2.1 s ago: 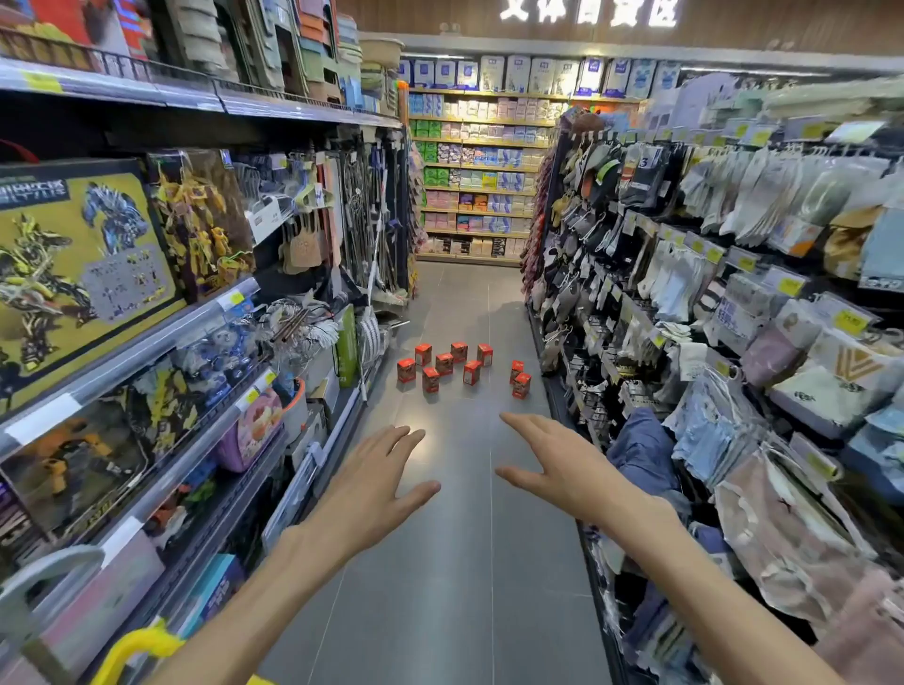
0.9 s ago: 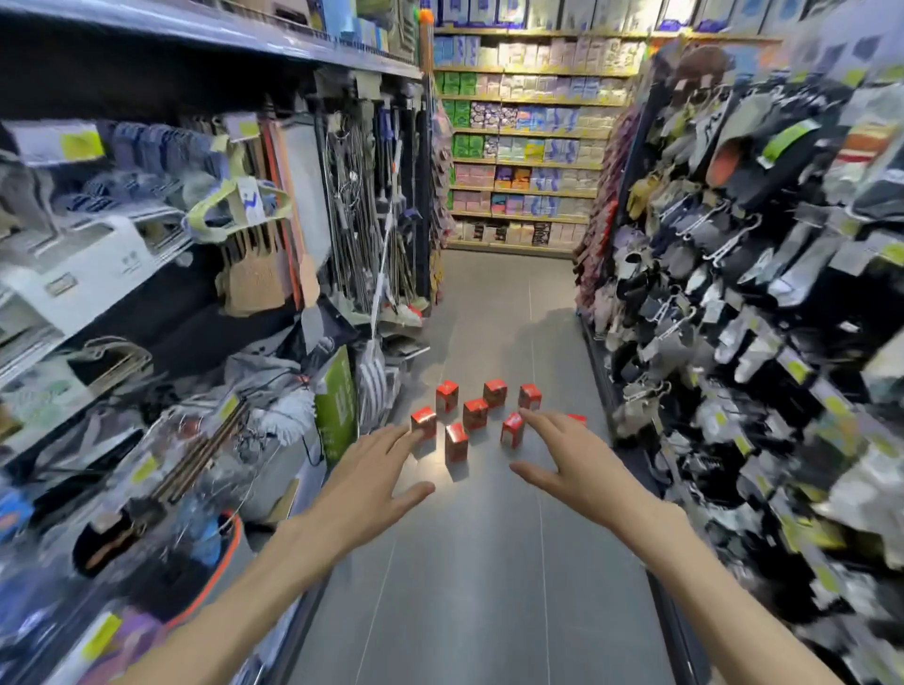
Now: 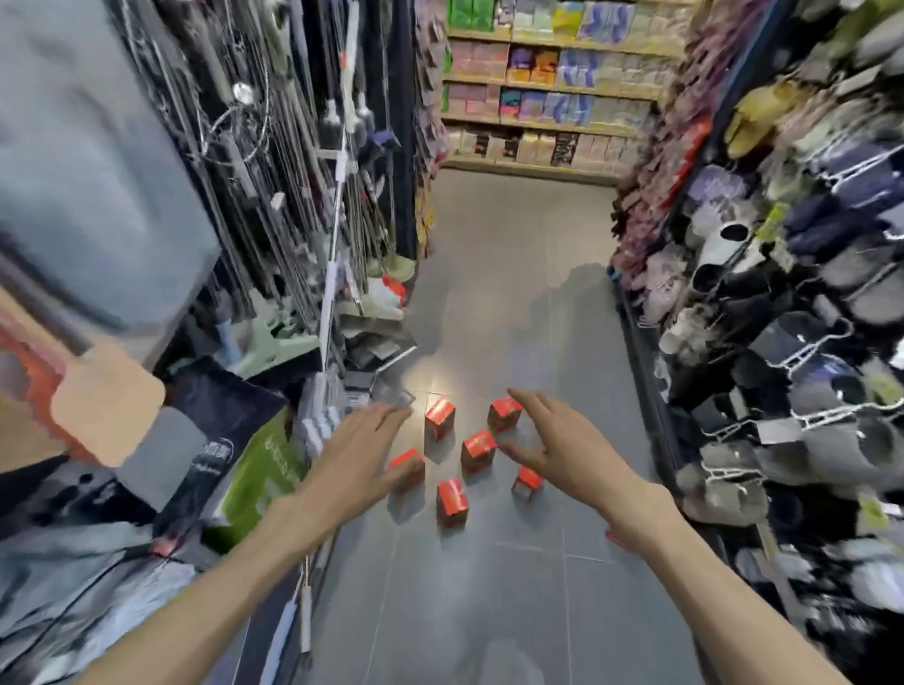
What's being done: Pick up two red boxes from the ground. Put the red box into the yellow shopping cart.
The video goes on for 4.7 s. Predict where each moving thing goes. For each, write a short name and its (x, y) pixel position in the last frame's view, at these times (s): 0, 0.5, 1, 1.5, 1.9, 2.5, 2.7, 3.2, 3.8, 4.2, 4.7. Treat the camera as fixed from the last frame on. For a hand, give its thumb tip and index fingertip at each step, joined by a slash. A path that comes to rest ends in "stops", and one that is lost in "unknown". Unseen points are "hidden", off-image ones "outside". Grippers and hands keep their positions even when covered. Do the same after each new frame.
red box: (407, 469) (407, 469) (407, 469) (409, 460) (408, 465) (404, 375) (390, 316) (321, 292) outside hidden hidden
red box: (452, 501) (452, 501) (452, 501) (452, 501) (449, 498) (445, 383) (439, 317) (369, 256) outside hidden hidden
left hand: (419, 456)/(410, 408) (423, 353)/(418, 329) (414, 453)/(406, 431) (415, 465)/(402, 444) (415, 469)/(400, 449) (412, 378)/(397, 358) (398, 318)/(377, 298) (344, 290)/(280, 275) unknown
right hand: (501, 442)/(512, 390) (465, 345)/(472, 323) (439, 434)/(446, 419) (445, 463)/(457, 452) (435, 492)/(458, 479) (435, 382)/(449, 364) (429, 318)/(443, 294) (373, 265)/(353, 229) outside unknown

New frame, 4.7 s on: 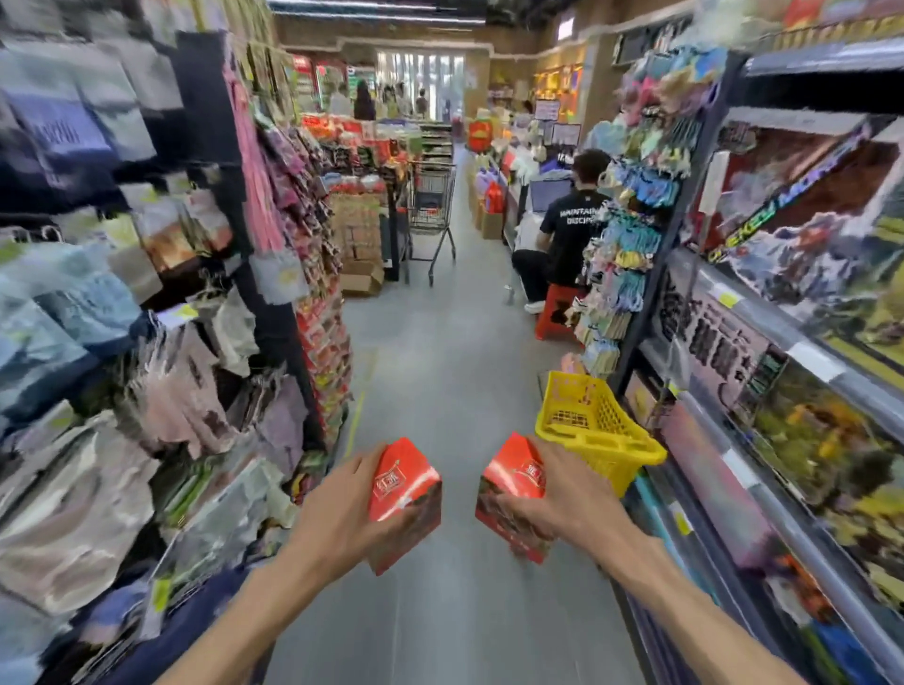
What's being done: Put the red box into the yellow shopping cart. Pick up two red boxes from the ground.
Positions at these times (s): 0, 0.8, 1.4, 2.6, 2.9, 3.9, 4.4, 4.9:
red box: (405, 499) (492, 274) (583, 278) (592, 400) (593, 396) (593, 363) hidden hidden
red box: (513, 493) (535, 287) (608, 296) (587, 402) (593, 411) (599, 384) hidden hidden
left hand: (422, 506)/(395, 442) (496, 275)/(495, 259) (576, 285)/(596, 285) (575, 404)/(601, 405) (576, 402)/(601, 402) (587, 386)/(612, 384) (576, 358)/(609, 363) (528, 454)/(567, 482)
right hand: (496, 496)/(521, 432) (526, 282)/(550, 269) (595, 293)/(626, 300) (572, 401)/(600, 411) (580, 413)/(605, 417) (588, 396)/(618, 401) (564, 359)/(591, 373) (470, 456)/(473, 490)

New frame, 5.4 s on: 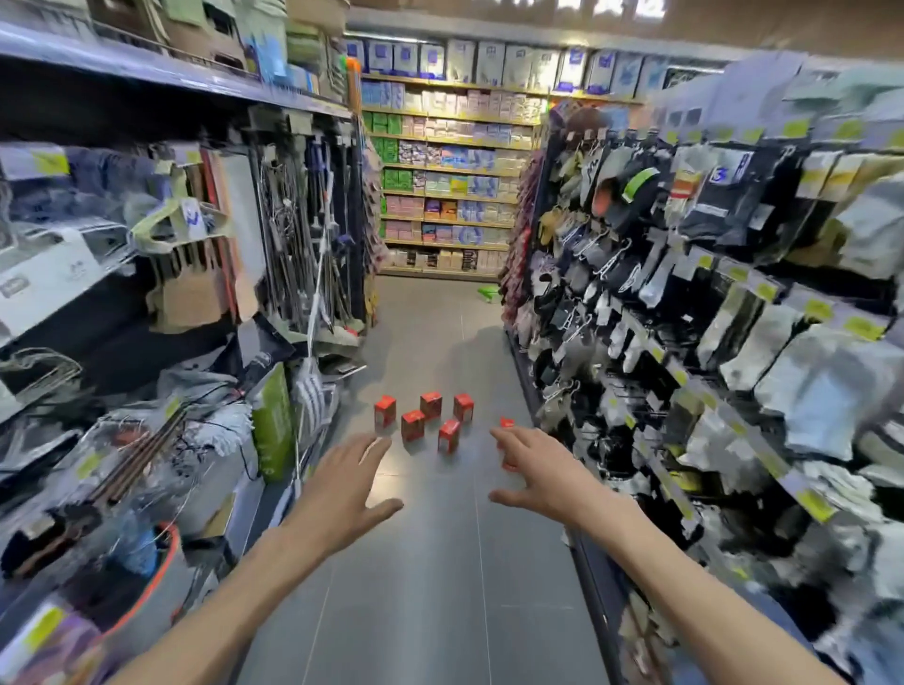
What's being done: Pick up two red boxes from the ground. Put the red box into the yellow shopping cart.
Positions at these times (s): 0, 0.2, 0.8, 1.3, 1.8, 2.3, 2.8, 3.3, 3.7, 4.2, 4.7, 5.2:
red box: (412, 424) (412, 424) (412, 424) (412, 424) (412, 424) (417, 419) (405, 412) (392, 378) (363, 304) (321, 278) (363, 310) (474, 376)
red box: (449, 435) (449, 435) (449, 435) (449, 435) (449, 435) (449, 435) (449, 433) (426, 381) (394, 289) (341, 255) (330, 290) (396, 347)
left hand: (402, 503)/(389, 444) (405, 412)/(395, 370) (418, 301)/(411, 292) (415, 311)/(412, 301) (417, 380)/(413, 371) (417, 415)/(413, 407) (408, 406)/(403, 398) (396, 371)/(388, 365) (369, 295)/(356, 292) (335, 266)/(311, 263) (373, 279)/(355, 292) (470, 329)/(484, 354)
right hand: (491, 494)/(494, 426) (474, 408)/(481, 362) (457, 301)/(463, 280) (444, 301)/(452, 294) (439, 355)/(444, 348) (437, 401)/(446, 399) (439, 421)/(456, 428) (419, 374)/(430, 371) (390, 280)/(396, 285) (348, 247)/(335, 249) (350, 275)/(319, 278) (423, 320)/(392, 328)

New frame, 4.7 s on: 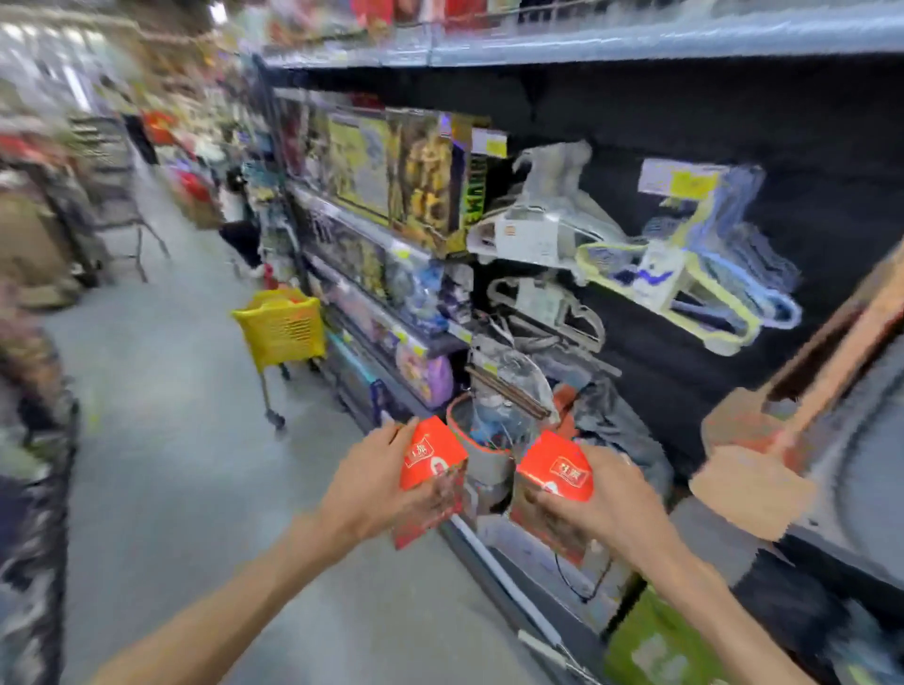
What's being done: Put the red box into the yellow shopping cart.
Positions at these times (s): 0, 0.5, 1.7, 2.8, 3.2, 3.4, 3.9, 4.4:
red box: (429, 473) (135, 385) (82, 221) (254, 221) (268, 267) (270, 285) (272, 297) (272, 305)
red box: (552, 486) (256, 365) (139, 212) (268, 222) (282, 269) (292, 292) (297, 304) (299, 312)
left hand: (447, 480)/(418, 418) (136, 368)/(115, 337) (82, 210)/(72, 198) (245, 217)/(265, 213) (258, 264)/(277, 263) (260, 283)/(279, 280) (261, 297)/(281, 292) (262, 305)/(281, 300)
right hand: (534, 494)/(564, 453) (221, 359)/(260, 341) (120, 203)/(141, 201) (257, 215)/(279, 216) (273, 259)/(293, 270) (279, 289)/(298, 291) (288, 304)/(307, 300) (290, 313)/(306, 308)

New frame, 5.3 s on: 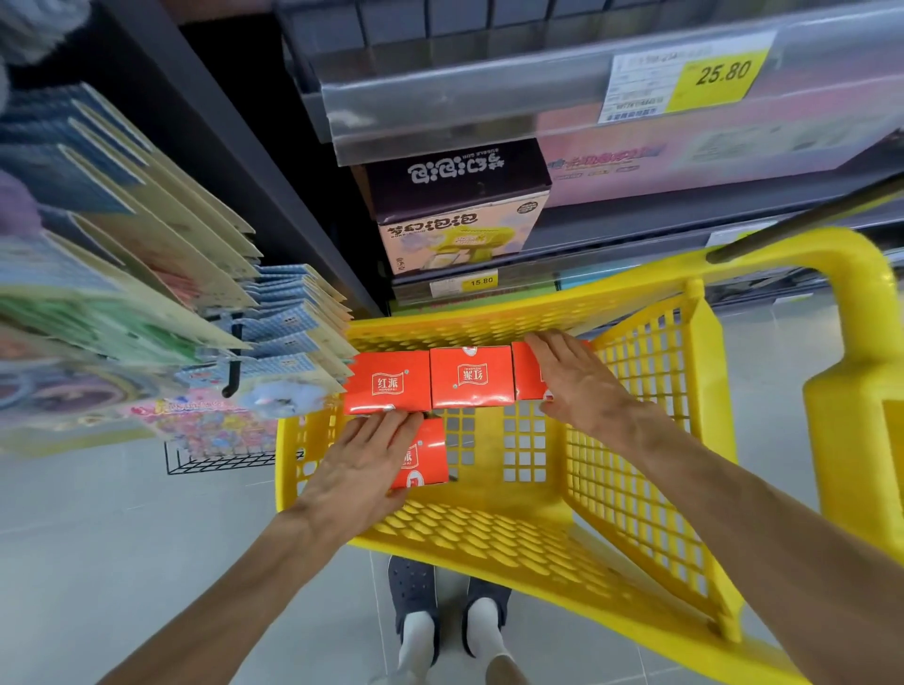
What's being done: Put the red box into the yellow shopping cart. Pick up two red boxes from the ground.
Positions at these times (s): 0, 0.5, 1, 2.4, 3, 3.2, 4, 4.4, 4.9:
red box: (422, 453) (397, 449) hidden hidden hidden hidden hidden hidden hidden
red box: (531, 370) (553, 371) hidden hidden hidden hidden hidden hidden hidden
left hand: (402, 500)/(410, 419) (388, 496)/(390, 420) unknown
right hand: (544, 410)/(532, 331) (551, 434)/(551, 358) unknown

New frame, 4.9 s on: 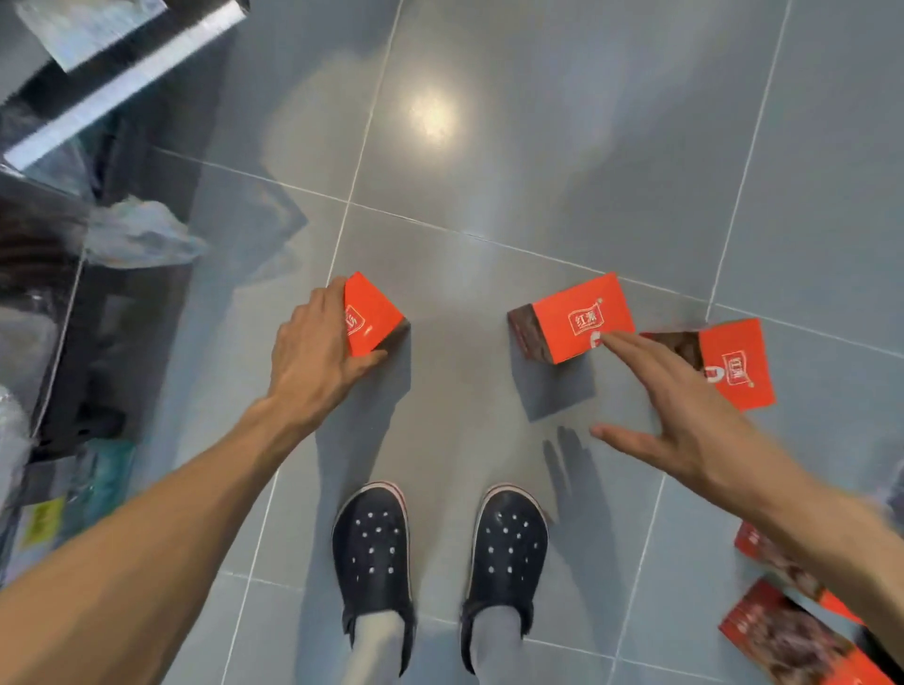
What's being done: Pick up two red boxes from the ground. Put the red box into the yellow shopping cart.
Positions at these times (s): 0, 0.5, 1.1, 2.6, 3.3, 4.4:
red box: (373, 315) (354, 412) (177, 328) hidden hidden hidden
red box: (572, 319) (558, 328) (570, 228) hidden hidden hidden
left hand: (389, 356)/(347, 288) (364, 469)/(326, 365) (176, 436)/(46, 170) unknown
right hand: (593, 431)/(604, 334) (592, 372)/(577, 276) (601, 298)/(617, 67) unknown

